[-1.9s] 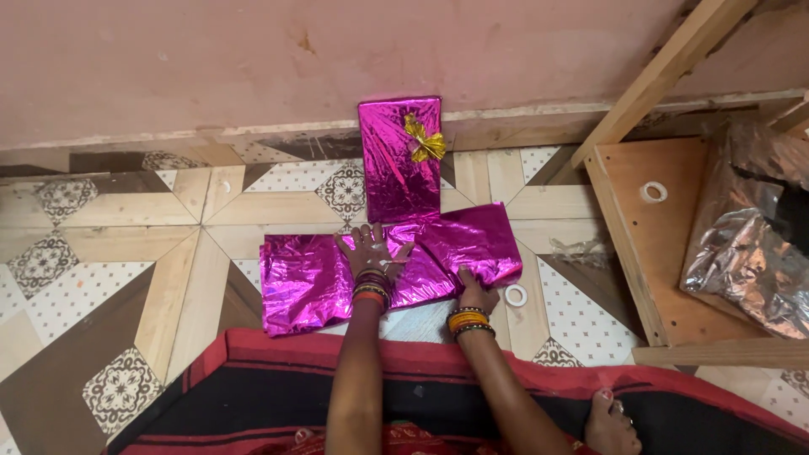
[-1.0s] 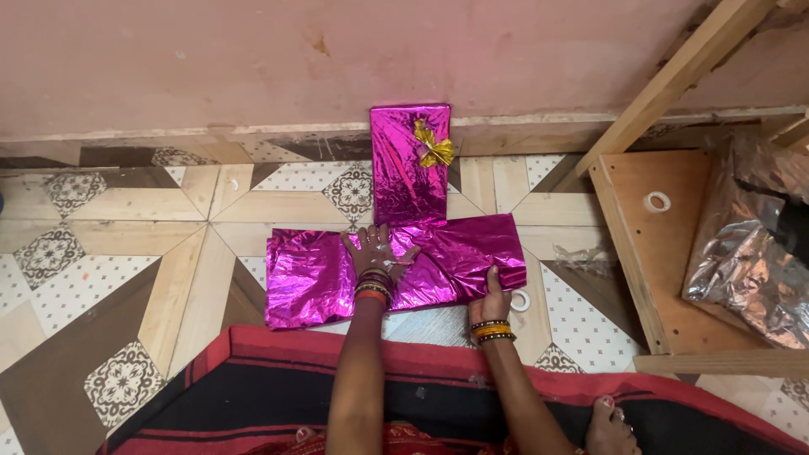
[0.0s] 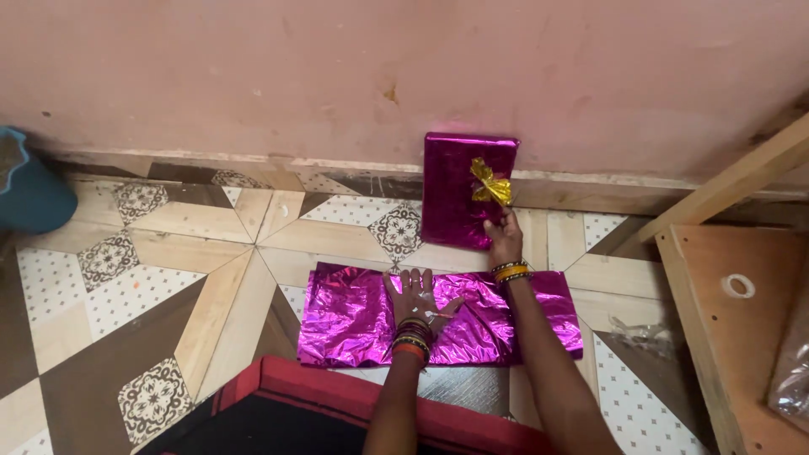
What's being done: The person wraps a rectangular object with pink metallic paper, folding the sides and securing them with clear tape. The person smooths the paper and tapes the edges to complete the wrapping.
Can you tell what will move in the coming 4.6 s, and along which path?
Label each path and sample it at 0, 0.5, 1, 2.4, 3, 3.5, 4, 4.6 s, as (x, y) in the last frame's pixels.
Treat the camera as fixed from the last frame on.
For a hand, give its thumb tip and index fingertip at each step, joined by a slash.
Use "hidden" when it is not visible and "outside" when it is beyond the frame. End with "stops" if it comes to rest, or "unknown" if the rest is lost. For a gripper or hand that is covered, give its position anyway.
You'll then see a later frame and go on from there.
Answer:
left hand: (463, 302)/(424, 268) (461, 302)/(425, 267) (464, 302)/(426, 268) (469, 292)/(432, 262) (461, 291)/(430, 262) (438, 281)/(434, 263) (440, 290)/(433, 264) (427, 292)/(404, 263)
right hand: (484, 225)/(492, 207) (485, 216)/(496, 193) (507, 252)/(513, 244) (559, 332)/(570, 338) (491, 324)/(494, 308) (441, 325)/(449, 290) (443, 324)/(450, 288) (451, 301)/(456, 272)

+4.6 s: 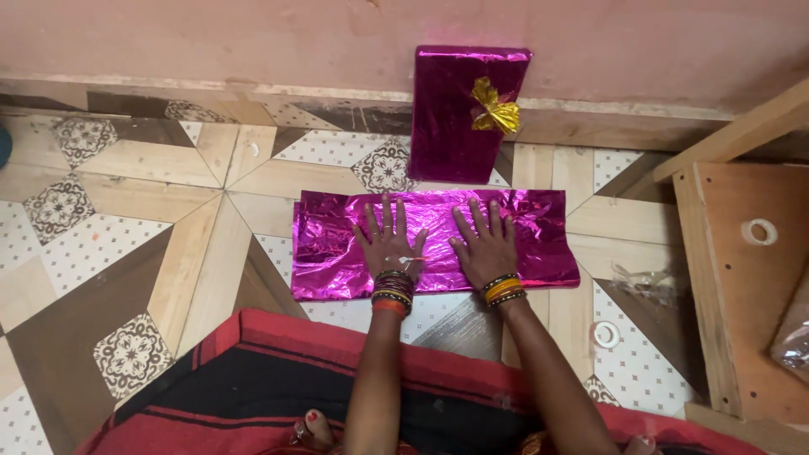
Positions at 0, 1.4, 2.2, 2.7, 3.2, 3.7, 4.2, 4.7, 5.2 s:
left hand: (424, 229)/(399, 198) (334, 214)/(298, 196) (453, 234)/(440, 200) (454, 228)/(437, 195) (456, 229)/(438, 194) (455, 230)/(437, 196) (448, 240)/(440, 197) (449, 238)/(438, 194) (461, 228)/(443, 192)
right hand: (450, 238)/(456, 207) (451, 230)/(461, 199) (452, 232)/(460, 198) (466, 222)/(477, 192) (457, 186)/(465, 191) (469, 183)/(470, 186) (436, 220)/(435, 221) (445, 217)/(456, 207) (538, 261)/(521, 300)

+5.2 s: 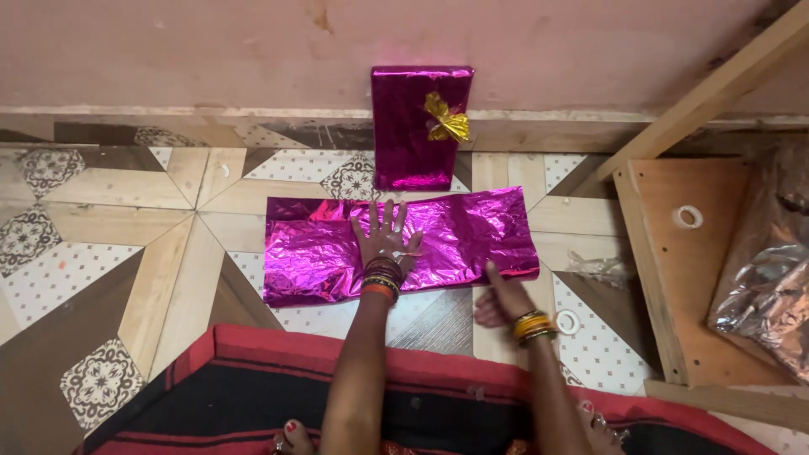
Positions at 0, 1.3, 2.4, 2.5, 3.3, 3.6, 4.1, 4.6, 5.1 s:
pink metallic paper package: (399, 246) (399, 245) (397, 246) (396, 246) (370, 253) (365, 253) (364, 253) (361, 252) (357, 250)
left hand: (422, 233)/(404, 201) (444, 221)/(404, 198) (458, 226)/(401, 200) (458, 225)/(402, 200) (417, 219)/(401, 203) (414, 222)/(399, 209) (440, 246)/(410, 217) (423, 227)/(409, 214) (418, 215)/(404, 203)
right hand: (494, 258)/(482, 297) (527, 259)/(535, 269) (516, 253)/(519, 257) (508, 252)/(513, 257) (440, 267)/(444, 270) (432, 276)/(433, 265) (431, 275)/(430, 258) (419, 282)/(424, 256) (456, 244)/(456, 230)

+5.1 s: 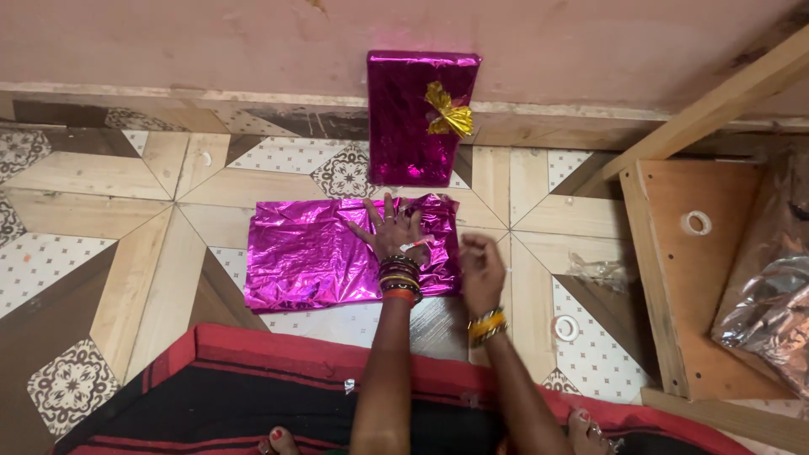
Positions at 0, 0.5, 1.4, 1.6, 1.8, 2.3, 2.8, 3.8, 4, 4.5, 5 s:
pink metallic paper package: (355, 252) (358, 251) (354, 252) (354, 254) (354, 253) (352, 254) (352, 254) (342, 263) (341, 264) (345, 262) (340, 266)
left hand: (420, 216)/(406, 202) (436, 217)/(400, 198) (411, 215)/(402, 204) (406, 215)/(402, 206) (408, 220)/(393, 195) (360, 240)/(370, 222) (402, 275)/(386, 274) (408, 232)/(407, 203) (410, 233)/(410, 203) (414, 247)/(394, 215) (398, 257)/(385, 228)
right hand: (462, 250)/(462, 235) (456, 198)/(453, 199) (441, 226)/(443, 209) (419, 243)/(425, 207) (411, 250)/(415, 210) (396, 252)/(403, 213) (395, 253)/(402, 214) (396, 264)/(388, 241) (393, 264)/(383, 242) (384, 272)/(391, 219) (395, 252)/(397, 213)

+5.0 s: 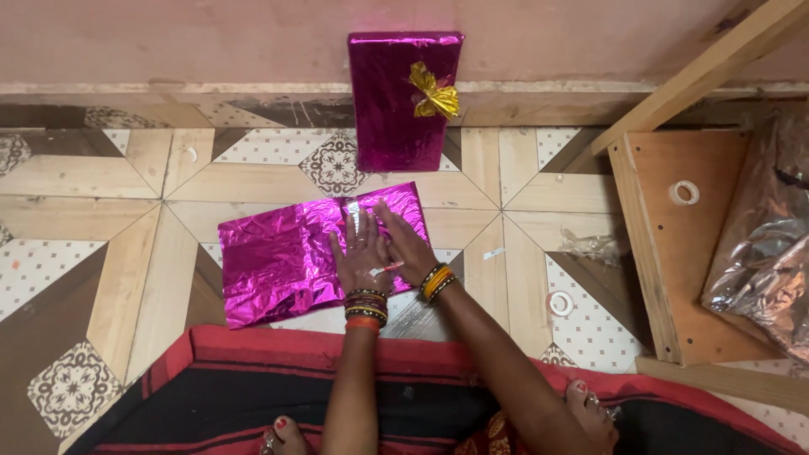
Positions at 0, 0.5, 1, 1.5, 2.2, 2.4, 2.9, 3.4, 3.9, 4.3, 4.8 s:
pink metallic paper package: (327, 255) (329, 252) (329, 251) (328, 250) (328, 248) (327, 249) (330, 248) (335, 245) (380, 264) (399, 267) (401, 275)
left hand: (386, 244)/(372, 215) (386, 246)/(367, 216) (392, 251)/(367, 215) (401, 253)/(367, 214) (359, 241)/(351, 207) (337, 242)/(335, 224) (370, 256)/(338, 236) (318, 231)/(296, 215) (389, 263)/(368, 247) (414, 271)/(390, 255) (386, 256)/(363, 240)
right hand: (382, 238)/(382, 199) (440, 208)/(436, 186) (399, 222)/(393, 191) (396, 261)/(389, 223) (387, 268)/(387, 228) (384, 268)/(386, 227) (385, 270)/(388, 228) (380, 290)/(391, 228) (446, 267)/(415, 216) (467, 252)/(419, 216) (465, 254)/(422, 219)

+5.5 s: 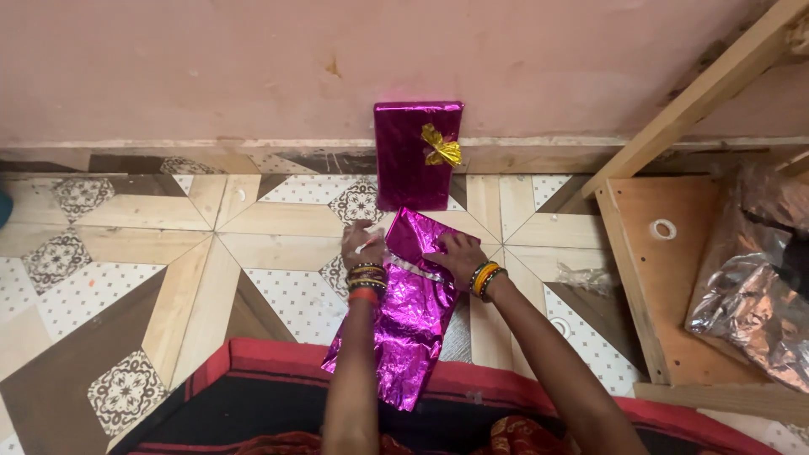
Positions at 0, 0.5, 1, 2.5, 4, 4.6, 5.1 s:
left hand: (386, 233)/(377, 228) (381, 232)/(393, 240) (382, 231)/(380, 232) (394, 250)/(399, 236) (383, 249)/(382, 248) (378, 258)/(383, 253) (388, 261)/(383, 248)
right hand: (456, 278)/(426, 256) (457, 276)/(423, 264) (452, 280)/(423, 265) (463, 273)/(464, 249) (464, 272)/(460, 259) (461, 281)/(454, 264) (447, 275)/(451, 262)

